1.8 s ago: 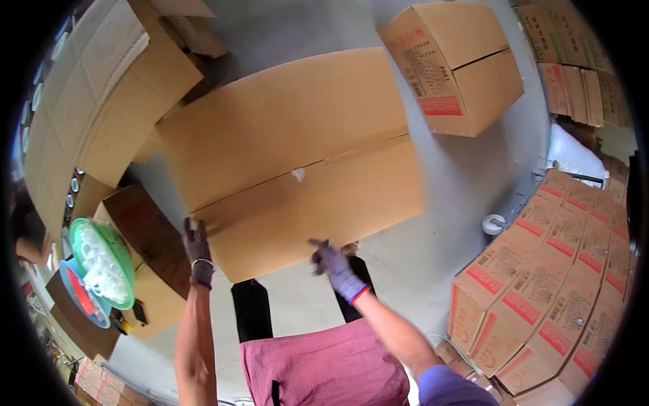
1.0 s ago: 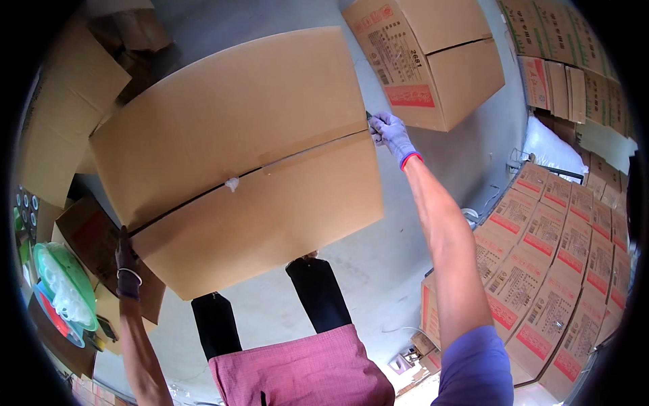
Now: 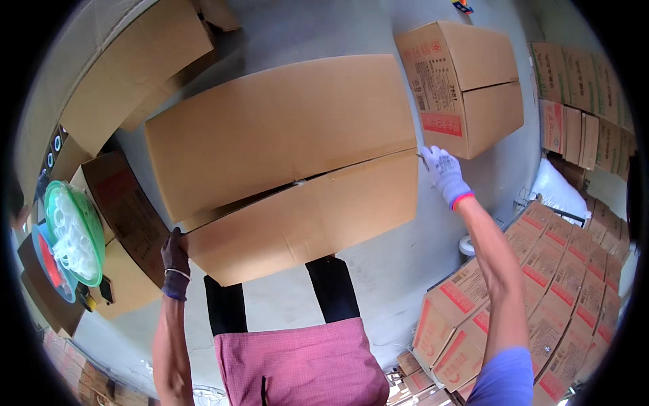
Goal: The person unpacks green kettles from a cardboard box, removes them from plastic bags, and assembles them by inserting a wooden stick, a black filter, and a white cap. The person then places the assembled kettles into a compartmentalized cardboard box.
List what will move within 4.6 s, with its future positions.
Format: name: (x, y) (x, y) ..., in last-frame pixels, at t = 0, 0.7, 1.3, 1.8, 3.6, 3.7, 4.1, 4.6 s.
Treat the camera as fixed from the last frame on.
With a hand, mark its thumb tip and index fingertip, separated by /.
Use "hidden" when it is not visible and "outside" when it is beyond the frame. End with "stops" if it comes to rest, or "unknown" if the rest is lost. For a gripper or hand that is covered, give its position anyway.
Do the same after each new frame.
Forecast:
cardboard box of green kettles: (289, 171) (293, 200) (295, 198) (296, 184) (265, 183) (257, 176) (255, 171) (265, 202)
left hand: (173, 232)/(180, 232) (260, 342)/(252, 321) (245, 340)/(245, 327) (250, 334)/(252, 319) (129, 255)/(129, 242) (111, 230)/(110, 213) (415, 218)/(395, 202) (385, 271)/(379, 261)
right hand: (420, 160)/(417, 155) (436, 209)/(431, 204) (339, 225)/(334, 217) (427, 217)/(434, 195) (343, 311)/(344, 311) (317, 346)/(309, 338) (448, 276)/(441, 268) (486, 263)/(482, 265)

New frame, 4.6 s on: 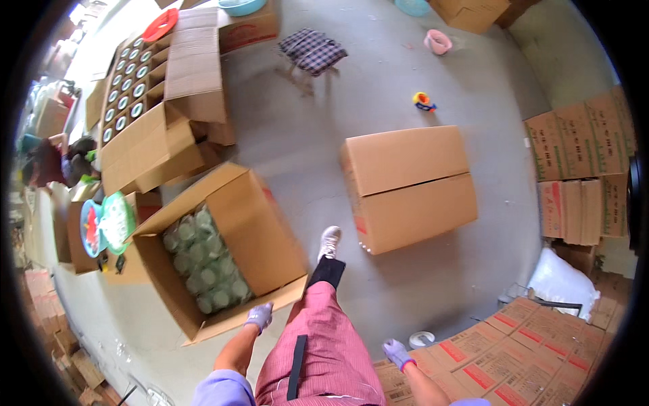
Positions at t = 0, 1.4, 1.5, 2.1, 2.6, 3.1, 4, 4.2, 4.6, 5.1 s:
cardboard box of green kettles: (409, 188) (405, 189) (407, 188) (421, 183) (420, 175) (433, 181) (434, 173) (427, 178) (434, 164) (429, 174)
small metal cutter blade: hidden (470, 183) (468, 177) (475, 194) (465, 219) (449, 252) (410, 240) (399, 236) (374, 228) hidden
left hand: (269, 314)/(270, 308) (338, 187)/(336, 192) (332, 189)/(330, 194) (340, 173)/(340, 181) (344, 127)/(343, 130) (348, 137)/(347, 137) (353, 113)/(345, 120) (349, 114)/(341, 118) (360, 121)/(347, 128) (375, 223)/(369, 213)
right hand: (383, 346)/(385, 348) (470, 184)/(468, 187) (469, 177)/(468, 181) (475, 197)/(473, 197) (428, 194)/(423, 188) (452, 251)/(451, 253) (450, 206)/(448, 208) (407, 207)/(406, 207) (381, 231)/(383, 230) (488, 209)/(495, 207)

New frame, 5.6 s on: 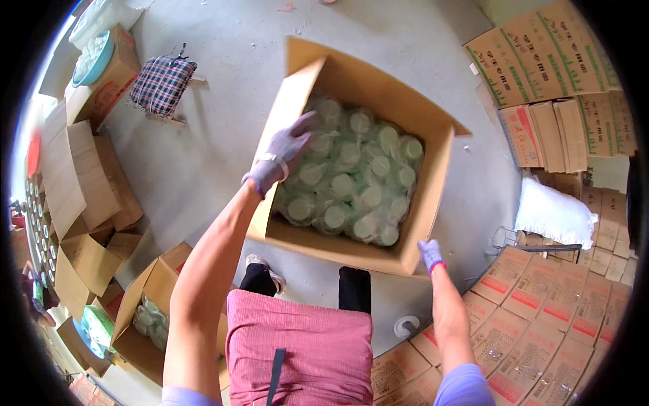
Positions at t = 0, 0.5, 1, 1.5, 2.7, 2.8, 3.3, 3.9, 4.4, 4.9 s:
cardboard box of green kettles: (157, 315) (157, 315) (157, 315) (157, 315) (174, 314) (170, 306) (179, 281) (180, 300) (187, 301) (181, 279)
cardboard box of green kettles: (350, 162) (327, 192) (253, 169) stops
left hand: (307, 139)/(308, 125) (194, 331)/(195, 326) (243, 368)/(244, 364) (169, 306)/(177, 302) (171, 227)/(180, 243) (163, 204)/(167, 229) (149, 187)/(154, 210) (148, 259)/(159, 280) (159, 254)/(164, 272) (149, 223)/(151, 224)
right hand: (416, 242)/(420, 247) (312, 281)/(308, 291) (278, 210)/(279, 214) (235, 163)/(243, 165) (88, 242)/(88, 246) (86, 243)/(88, 247) (79, 241)/(80, 248) (80, 247)/(81, 246) (102, 242)/(103, 244) (110, 239)/(112, 242)

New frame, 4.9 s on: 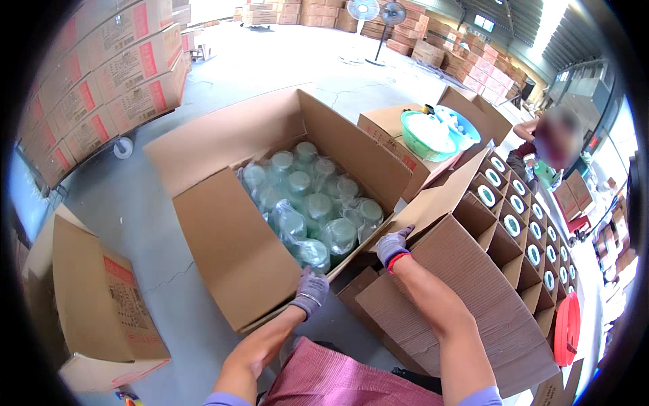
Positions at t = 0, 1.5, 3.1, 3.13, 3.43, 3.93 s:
cardboard box of green kettles: (284, 208) (266, 226) (274, 203) stops
left hand: (318, 280)/(318, 279) (278, 341)/(264, 322) (284, 320)/(279, 300) (289, 323)/(284, 303) (319, 344)/(320, 325) (318, 341)/(317, 325)
right hand: (385, 252)/(387, 247) (391, 154)/(391, 150) outside outside outside outside

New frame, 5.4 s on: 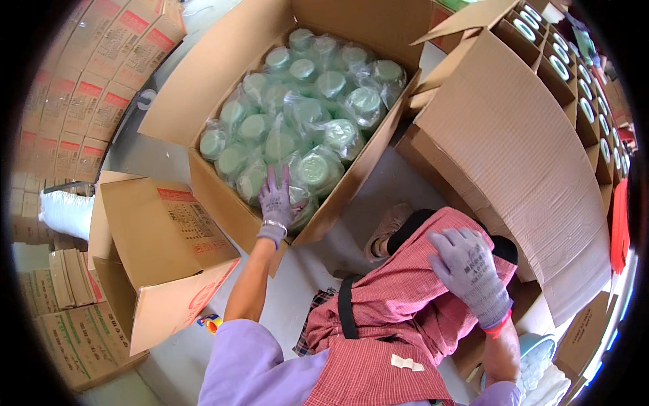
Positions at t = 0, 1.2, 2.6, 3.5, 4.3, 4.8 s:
clear plastic bags: (299, 193) (385, 217) (539, 262) stops
green kettle: (294, 208) (294, 208) (376, 361) (451, 323) (490, 321) (526, 234)
green cup lid: (281, 206) (281, 206) (345, 239) hidden (629, 216) (629, 216)
knife with pale handle: (617, 221) (617, 221) (617, 221) (617, 221) (625, 226) (530, 313)
left hand: (296, 197)/(284, 165) (263, 161)/(260, 150) (313, 304)/(403, 133) (479, 309)/(483, 270) (496, 310)/(511, 259) (495, 286)/(544, 251)
right hand: (434, 258)/(433, 240) (396, 206)/(390, 195) (349, 362)/(456, 234) unknown

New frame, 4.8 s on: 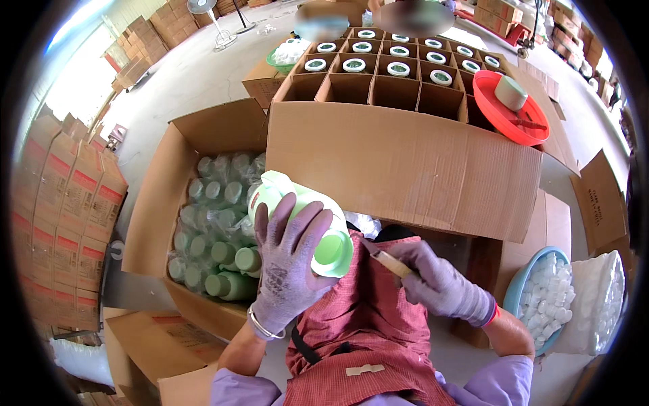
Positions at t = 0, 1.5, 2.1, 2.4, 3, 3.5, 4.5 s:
green kettle: (299, 218) (277, 191) (298, 197) (295, 195) (265, 216) (363, 221) (364, 299)
knife with pale handle: (388, 262) (314, 293) (324, 294) (341, 284) (424, 204) (502, 104) (502, 104)
left hand: (339, 261)/(329, 217) (335, 249)/(291, 240) (347, 237)/(305, 232) (338, 230)/(297, 216) (269, 250)/(217, 224) (314, 272)/(326, 244) (332, 278)/(340, 261)
right hand: (402, 279)/(395, 255) (333, 304)/(310, 302) (336, 292)/(296, 287) (341, 279)/(319, 286) (434, 231)/(429, 198) (406, 213)/(417, 179) (396, 292)/(399, 266)

